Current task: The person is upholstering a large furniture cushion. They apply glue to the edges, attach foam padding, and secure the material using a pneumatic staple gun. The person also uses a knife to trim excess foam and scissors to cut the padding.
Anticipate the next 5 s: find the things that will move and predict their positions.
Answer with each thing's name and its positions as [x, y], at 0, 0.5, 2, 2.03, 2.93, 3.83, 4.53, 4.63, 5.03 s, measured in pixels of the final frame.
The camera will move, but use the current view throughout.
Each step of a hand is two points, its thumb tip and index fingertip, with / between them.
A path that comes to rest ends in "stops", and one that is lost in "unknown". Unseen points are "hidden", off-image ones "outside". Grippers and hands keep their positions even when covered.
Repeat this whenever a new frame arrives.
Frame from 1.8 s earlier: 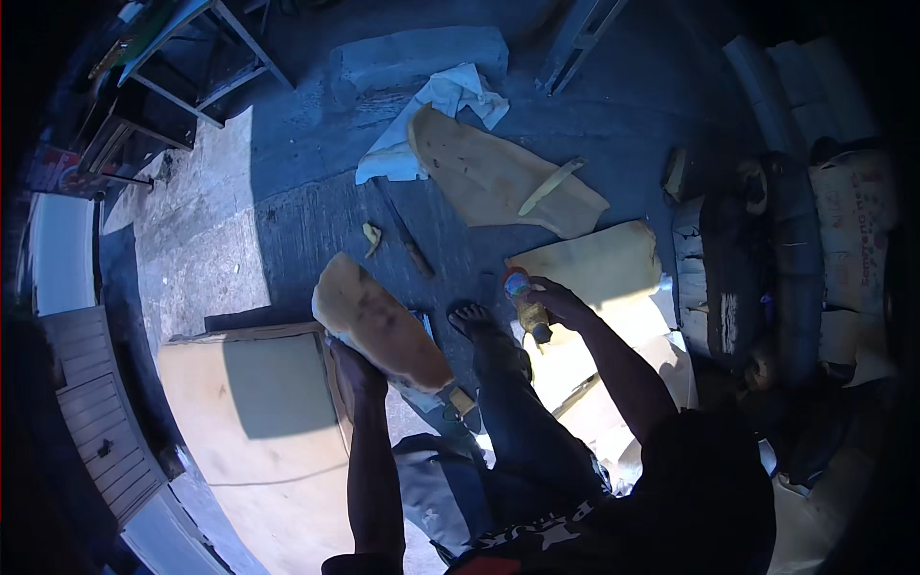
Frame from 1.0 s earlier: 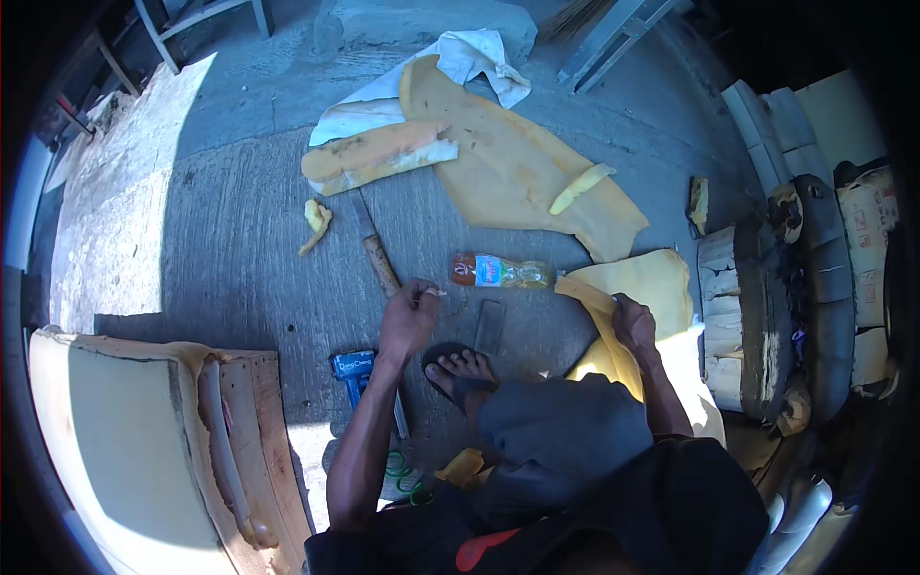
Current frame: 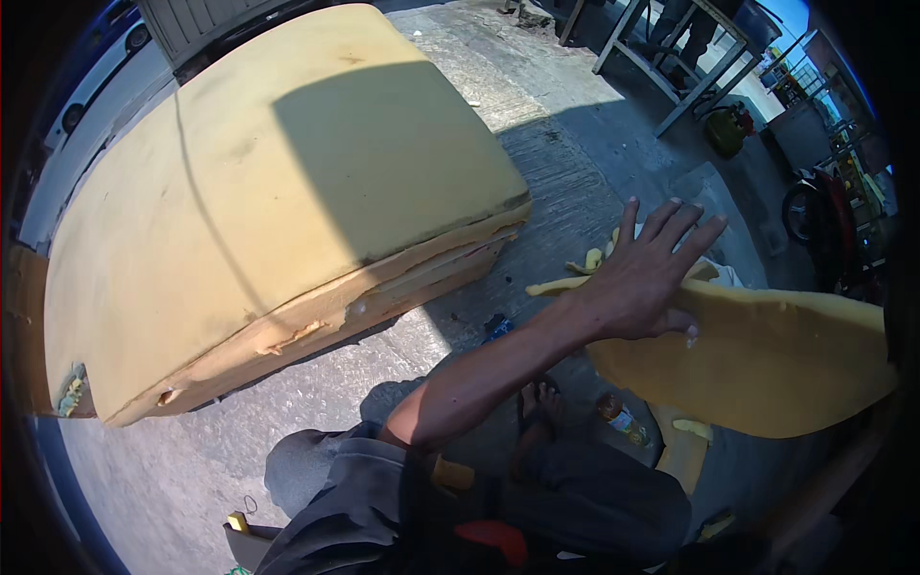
wide yellow foam sheet: [740, 356] [534, 331] [429, 378] stops
left hand: [692, 328]/[717, 229] [413, 433]/[419, 375] [189, 371]/[199, 369] [189, 372]/[198, 370] [175, 381]/[190, 370] [165, 399]/[181, 385] [318, 357]/[288, 291] [316, 362]/[289, 295] [300, 338]/[307, 311]
right hand: [851, 354]/[858, 334] [725, 198]/[725, 173] [145, 372]/[135, 353] [148, 373]/[140, 354] [176, 378]/[173, 366] [185, 395]/[188, 380] [341, 273]/[317, 220] [342, 283]/[313, 235] unknown

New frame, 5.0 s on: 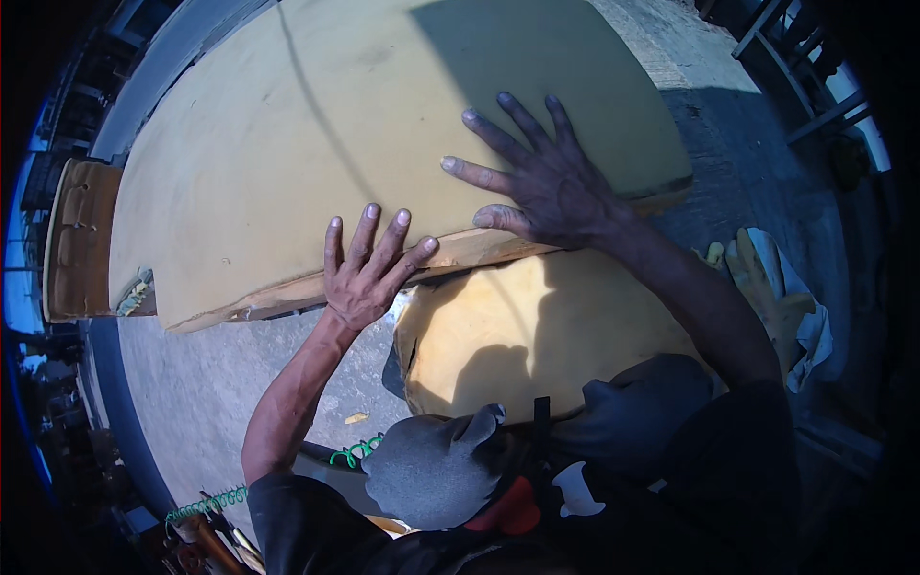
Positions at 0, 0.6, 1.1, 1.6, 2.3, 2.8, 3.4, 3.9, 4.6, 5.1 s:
wide yellow foam sheet: [539, 333] [539, 333] [555, 334] [582, 349] [722, 444] stops
blue pneumatic staple gun: hidden hidden hidden hidden [605, 315] [605, 315] [607, 315] [538, 320] [446, 306] [425, 309]
left hand: [414, 263]/[431, 236] [415, 274]/[401, 232] [398, 279]/[390, 240] [442, 260]/[463, 186] [422, 241]/[473, 199] [399, 253]/[453, 241] [411, 241]/[456, 230] stops

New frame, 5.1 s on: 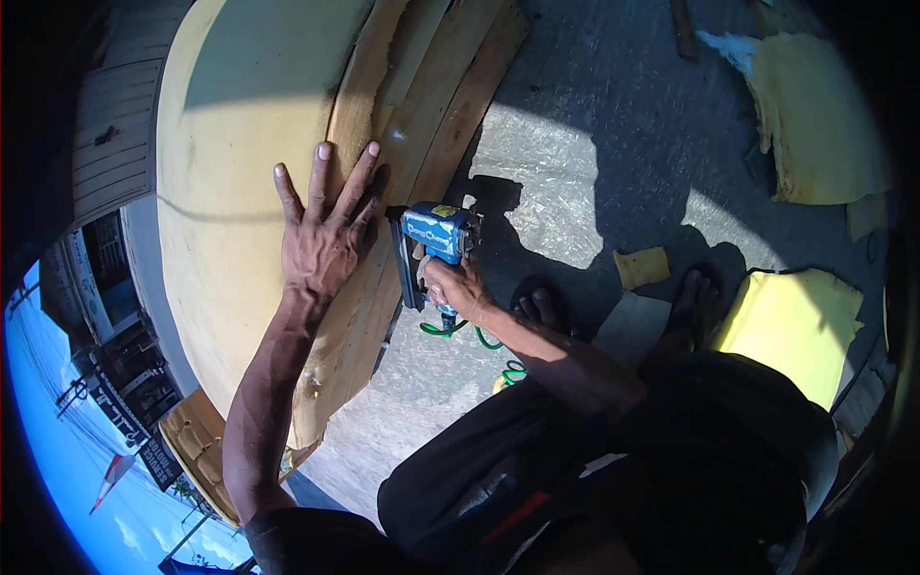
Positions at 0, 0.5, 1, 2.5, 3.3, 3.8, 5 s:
blue pneumatic staple gun: [433, 252] [421, 271] [420, 275] [392, 315] [451, 275] [647, 166] [599, 212]
left hand: [370, 218]/[387, 171] [359, 243]/[382, 204] [348, 272]/[369, 235] [344, 297]/[359, 261] [298, 266]/[266, 223] [358, 100]/[337, 39] [440, 74]/[399, 7]
right hand: [420, 268]/[423, 267] [414, 288]/[423, 299] [415, 300]/[416, 296] [410, 341]/[395, 325] [485, 282]/[486, 258] [647, 188]/[666, 153] outside

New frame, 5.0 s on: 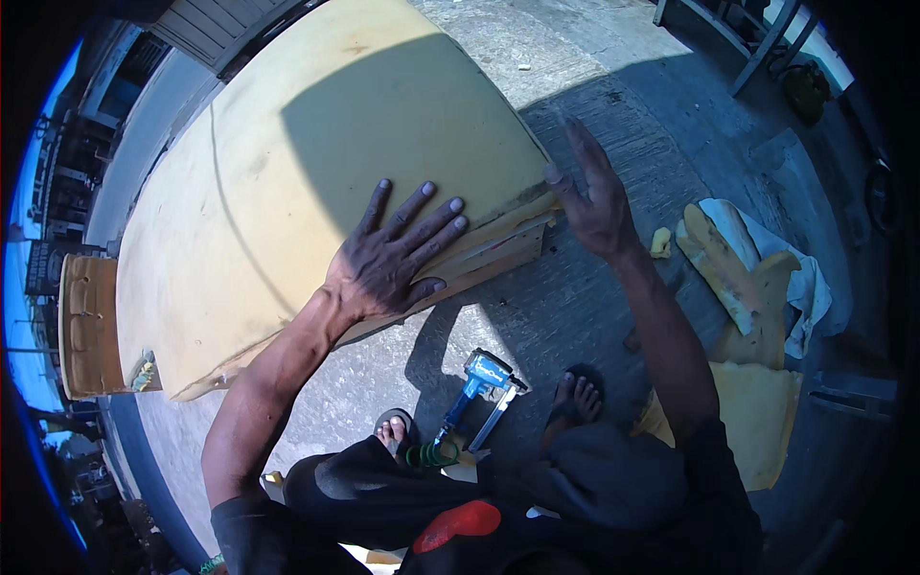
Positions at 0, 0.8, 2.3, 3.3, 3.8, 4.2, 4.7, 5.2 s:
wide yellow foam sheet: [740, 420] hidden [825, 395] [637, 328] [627, 343] [508, 302] [512, 299] [520, 284]
left hand: [447, 285]/[467, 218] [459, 296]/[429, 268] [590, 304]/[583, 280] [524, 383]/[532, 363] [492, 367]/[473, 302] [405, 314]/[393, 308] [391, 308]/[379, 307] [427, 304]/[382, 312]
right hand: [552, 178]/[563, 135] [527, 189]/[520, 144] unknown

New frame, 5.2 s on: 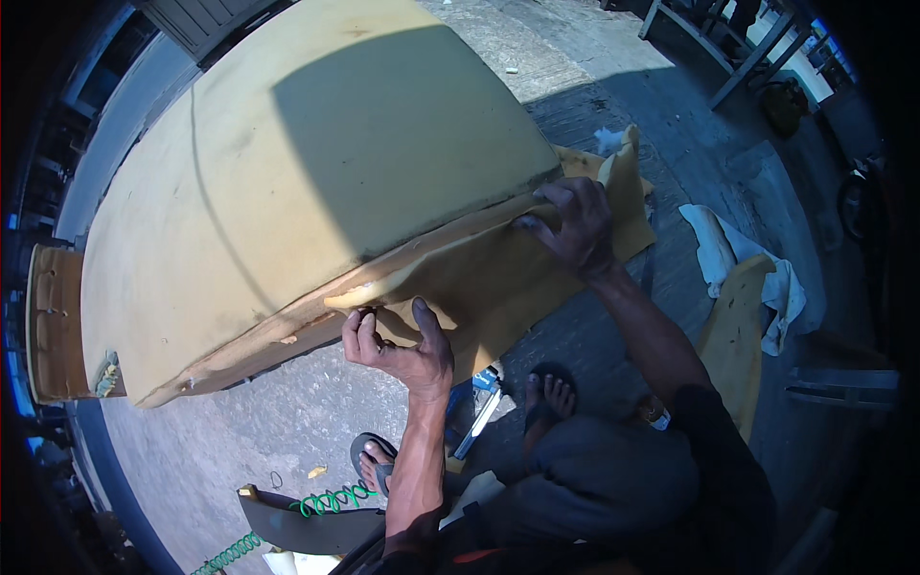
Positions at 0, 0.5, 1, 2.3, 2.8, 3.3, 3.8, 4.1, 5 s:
wide yellow foam sheet: [503, 280] [530, 268] [545, 252] [528, 248] [514, 264] [487, 277] [453, 294] [472, 292] [451, 303]
left hand: [412, 299]/[365, 307] [456, 256]/[416, 228] [448, 257]/[404, 229] [438, 273]/[408, 247] [454, 265]/[429, 243] [447, 310]/[417, 297] [394, 320]/[367, 318] [341, 313]/[348, 311] [319, 307]/[341, 307]
right hand: [521, 223]/[542, 188] [551, 214]/[565, 167] [524, 255]/[575, 218] [543, 230]/[559, 177] [556, 221]/[569, 175] [545, 225]/[548, 175] [518, 257]/[495, 220] [355, 321]/[325, 316] [340, 318]/[335, 308]

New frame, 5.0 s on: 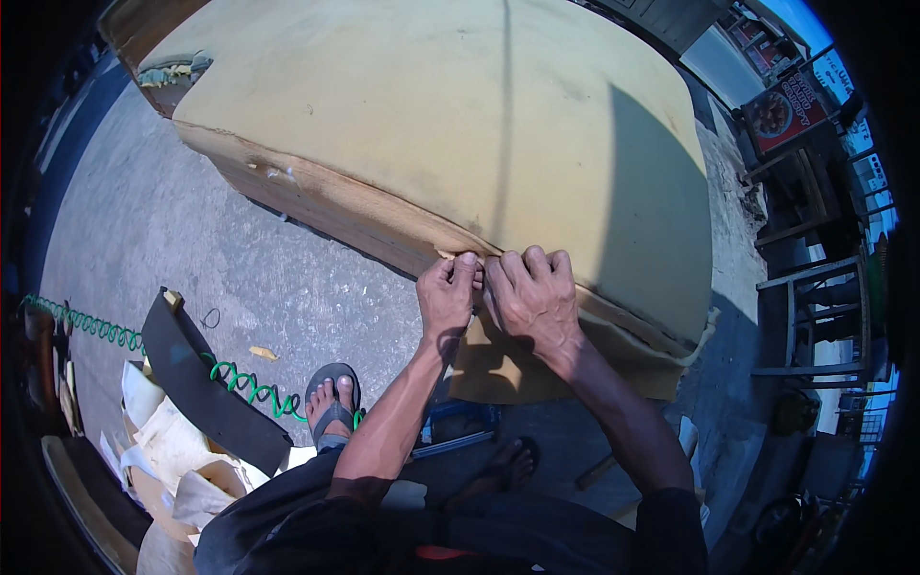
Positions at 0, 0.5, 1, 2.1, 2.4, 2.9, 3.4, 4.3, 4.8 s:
left hand: [469, 253]/[475, 269] [464, 258]/[462, 271] [435, 267]/[452, 249] [445, 268]/[457, 253] [471, 271]/[490, 264] [498, 317]/[478, 292] [491, 293]/[479, 286] [499, 299]/[482, 294] [466, 284]/[456, 288]
right hand: [494, 285]/[500, 275] [497, 283]/[499, 270] [498, 286]/[497, 268] [506, 321]/[504, 307] [512, 309]/[508, 291] [583, 366]/[595, 346] [586, 359]/[595, 331] [553, 425]/[564, 397] [569, 362]/[613, 349]

